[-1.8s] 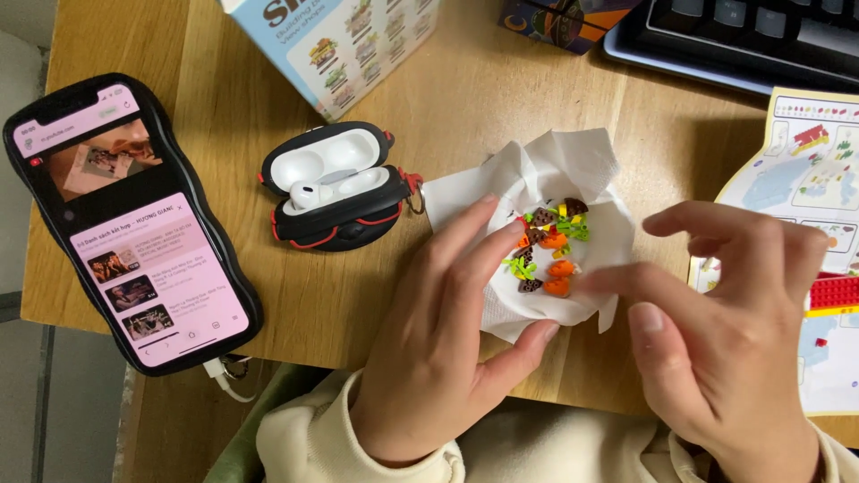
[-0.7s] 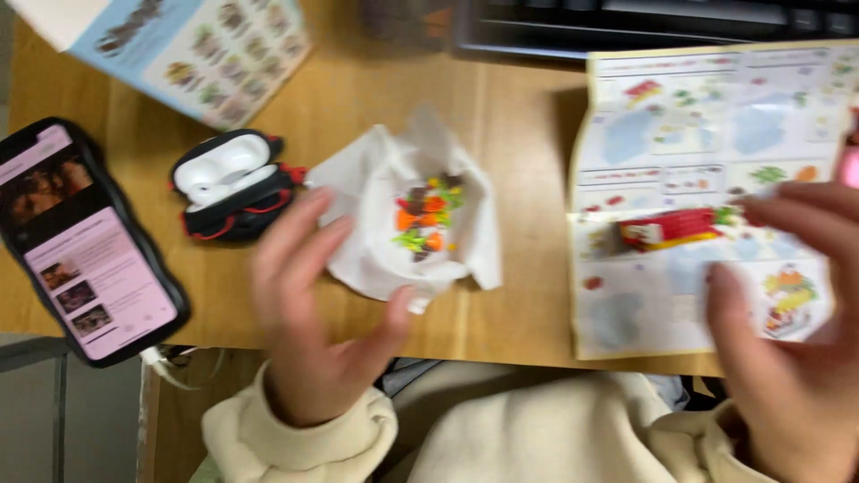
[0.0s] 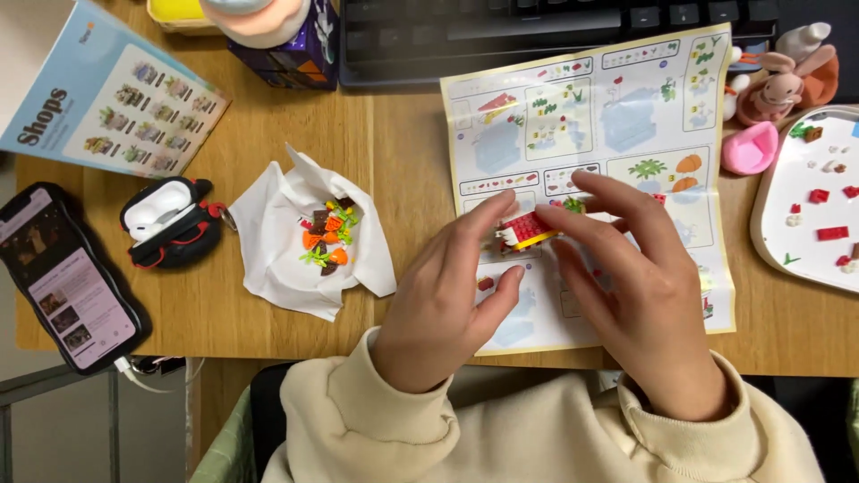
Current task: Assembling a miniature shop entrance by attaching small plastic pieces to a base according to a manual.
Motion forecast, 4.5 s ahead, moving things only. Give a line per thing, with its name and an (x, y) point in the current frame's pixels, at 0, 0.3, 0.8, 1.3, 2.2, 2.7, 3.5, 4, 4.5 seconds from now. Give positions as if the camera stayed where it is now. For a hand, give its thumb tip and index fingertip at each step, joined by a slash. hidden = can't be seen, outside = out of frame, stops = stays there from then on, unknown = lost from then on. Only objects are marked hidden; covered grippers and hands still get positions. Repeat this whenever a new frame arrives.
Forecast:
red and yellow miniature brick shop: (529, 232) (536, 230) (542, 225) (542, 228) (542, 232) (550, 225) (540, 224) (543, 226) (545, 229)
left hand: (516, 264)/(505, 199) (530, 266)/(513, 209) (522, 270)/(524, 215) (514, 259)/(534, 228) (515, 263)/(527, 225) (527, 261)/(537, 215) (441, 142)/(409, 67) (452, 131)/(425, 64) (463, 127)/(439, 63)
right hand: (569, 241)/(550, 206) (571, 243)/(564, 220) (565, 263)/(548, 243) (558, 274)/(545, 258) (774, 456)/(721, 403) unknown

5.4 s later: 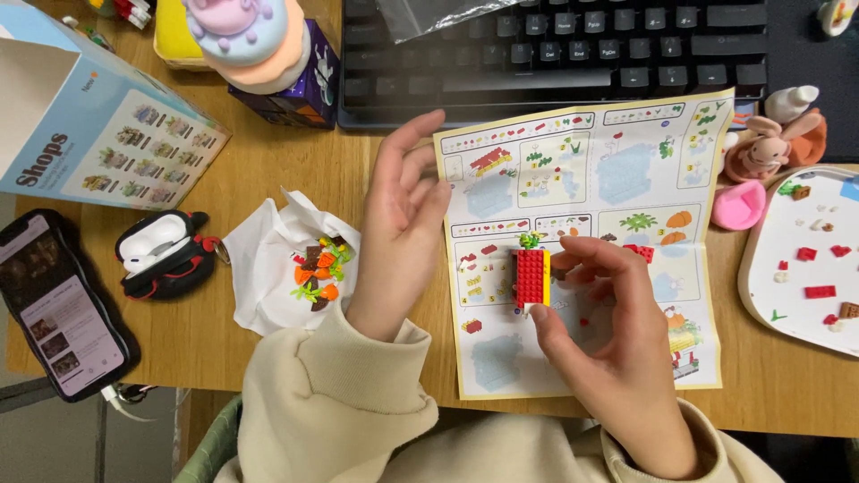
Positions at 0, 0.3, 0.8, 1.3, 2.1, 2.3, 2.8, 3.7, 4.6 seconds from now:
tiny white plastic piece: hidden hidden outside outside outside outside outside (746, 365) (523, 323)
left hand: (449, 182)/(439, 120) (449, 183)/(440, 122) (452, 183)/(443, 122) (448, 190)/(432, 129) (453, 185)/(445, 122) (454, 185)/(446, 126) (460, 189)/(449, 129) (484, 246)/(468, 199) (524, 337)/(529, 313)
right hand: (541, 311)/(568, 245) (550, 319)/(573, 260) (530, 343)/(552, 283) (643, 350)/(649, 305) outside outside outside (781, 378)/(757, 370) (583, 354)/(589, 337)

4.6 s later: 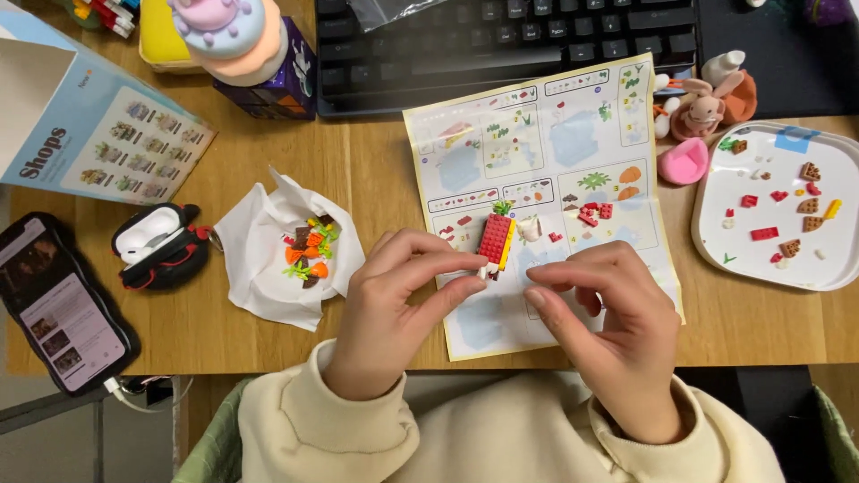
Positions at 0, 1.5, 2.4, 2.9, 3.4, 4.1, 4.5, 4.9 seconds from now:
left hand: (480, 281)/(483, 257) (470, 271)/(475, 250) (469, 269)/(470, 258) (471, 271)/(470, 259) (473, 269)/(470, 261) (473, 273)/(469, 268) (471, 271)/(468, 267) (450, 267)/(438, 210)
right hand: (534, 292)/(539, 275) (504, 281)/(499, 256) (504, 278)/(484, 265) (502, 278)/(484, 264) (513, 264)/(490, 223) (487, 270)/(492, 215) (485, 267)/(488, 213) (479, 266)/(473, 223)

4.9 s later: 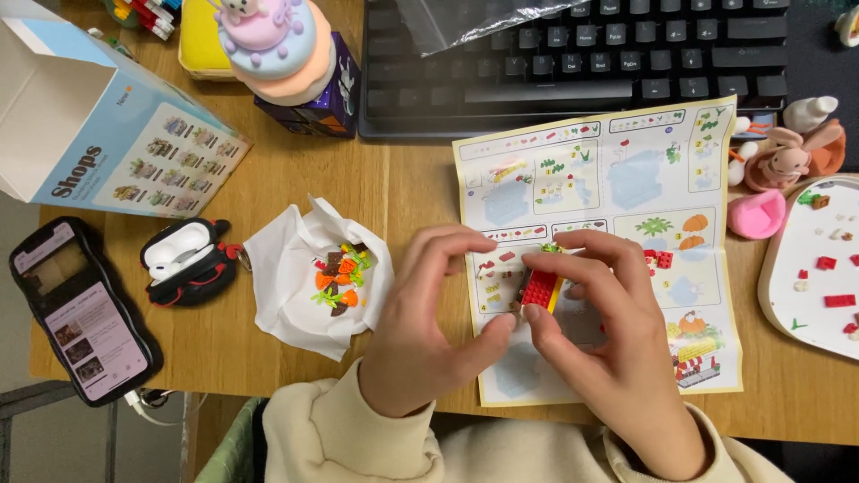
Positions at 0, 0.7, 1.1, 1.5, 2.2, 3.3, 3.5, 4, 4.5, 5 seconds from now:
red and yellow miniature brick shop: (541, 287) (536, 284) (540, 278) (543, 282) (548, 280) (545, 269) (540, 272) (534, 287) stops
tiny white plastic piece: (525, 309) (522, 307) (520, 305) (529, 306) hidden (526, 289) (508, 279) (507, 280) stops
left hand: (504, 312)/(494, 248) (473, 248)/(459, 193) (511, 307)/(520, 286) (519, 311)/(523, 289) (521, 314)/(530, 303) (549, 301)/(538, 257) (527, 302)/(522, 259) (509, 312)/(515, 255) (516, 325)/(512, 289) (526, 330)/(507, 289)
right hand: (532, 310)/(530, 263) (528, 303)/(530, 260) (537, 295)/(538, 252) (562, 283)/(554, 241) (539, 307)/(550, 247) (607, 286)/(598, 234) (606, 291)/(597, 244) (572, 300)/(560, 270) (576, 286)/(563, 258) (572, 286)/(559, 259)

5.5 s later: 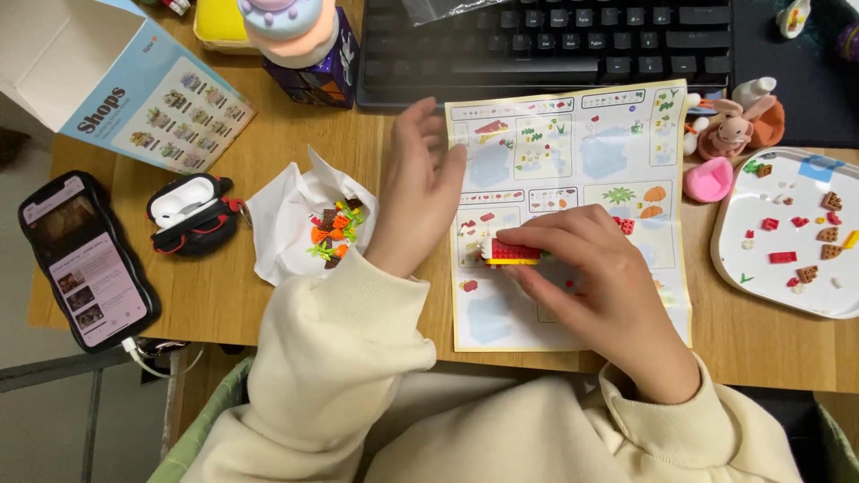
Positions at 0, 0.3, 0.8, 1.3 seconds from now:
left hand: (462, 151)/(434, 107) (461, 139)/(457, 103) (462, 143)/(460, 113) (461, 143)/(456, 116)
right hand: (517, 270)/(501, 240) (518, 257)/(505, 227) (535, 248)/(530, 207) (618, 263)/(608, 244)

